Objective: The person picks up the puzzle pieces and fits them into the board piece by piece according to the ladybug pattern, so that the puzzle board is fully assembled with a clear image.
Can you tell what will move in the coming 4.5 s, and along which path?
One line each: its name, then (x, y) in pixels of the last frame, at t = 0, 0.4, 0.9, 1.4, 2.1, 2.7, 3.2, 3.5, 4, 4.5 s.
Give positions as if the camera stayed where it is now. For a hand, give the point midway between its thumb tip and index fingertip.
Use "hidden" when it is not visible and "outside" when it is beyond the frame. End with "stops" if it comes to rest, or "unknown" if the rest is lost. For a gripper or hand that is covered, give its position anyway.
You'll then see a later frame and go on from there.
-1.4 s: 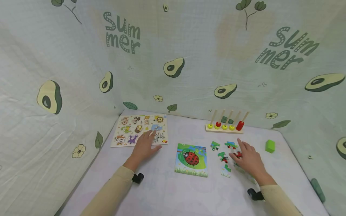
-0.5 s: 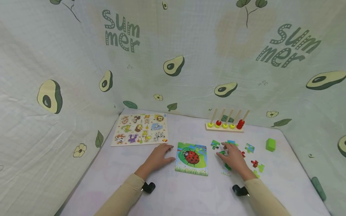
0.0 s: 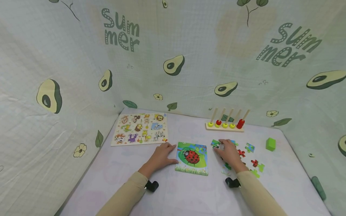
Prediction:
green and blue corner puzzle piece with ladybug antenna: (215, 144) (215, 143) (215, 142) (215, 143) (213, 143) (211, 143) (207, 143) (201, 146) (190, 148) (186, 147)
right hand: (219, 146) (219, 146) (218, 145) (219, 145) (217, 144) (216, 143) (212, 143) (206, 145) (195, 148) (189, 148)

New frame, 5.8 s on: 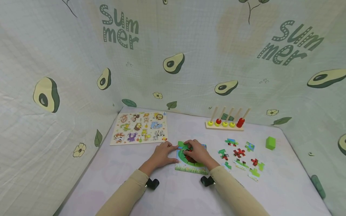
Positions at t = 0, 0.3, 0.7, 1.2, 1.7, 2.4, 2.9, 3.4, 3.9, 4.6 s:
right hand: (184, 150) (185, 149) (185, 149) (184, 149) (184, 149) (187, 147) (195, 147) (209, 147) (227, 145) (237, 143)

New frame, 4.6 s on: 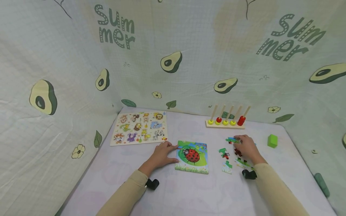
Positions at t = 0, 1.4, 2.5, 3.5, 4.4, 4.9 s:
green and blue edge puzzle piece with red tab: (232, 140) (233, 140) (226, 142) (207, 147) (194, 145) (192, 145)
right hand: (238, 142) (238, 143) (233, 143) (213, 148) (197, 147) (195, 147)

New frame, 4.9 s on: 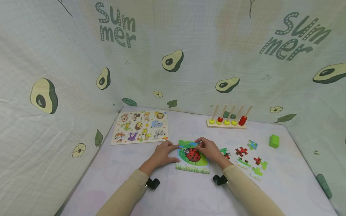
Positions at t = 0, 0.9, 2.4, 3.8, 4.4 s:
right hand: (196, 147) (194, 149) (200, 148) (249, 147) (260, 148)

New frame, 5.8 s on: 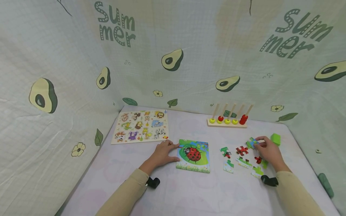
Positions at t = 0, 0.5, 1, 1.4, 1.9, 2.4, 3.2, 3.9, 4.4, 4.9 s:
blue and light green corner puzzle piece: (251, 143) (250, 142) (248, 141) (240, 142) (228, 145) (215, 149) (202, 148) stops
right hand: (260, 144) (258, 141) (256, 140) (247, 140) (233, 144) (220, 147) (206, 146) (205, 146) (203, 150) (201, 150)

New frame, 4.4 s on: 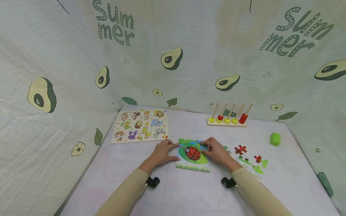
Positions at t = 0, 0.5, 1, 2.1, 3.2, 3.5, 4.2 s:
right hand: (202, 149) (201, 150) (200, 150) (213, 150) (228, 152) stops

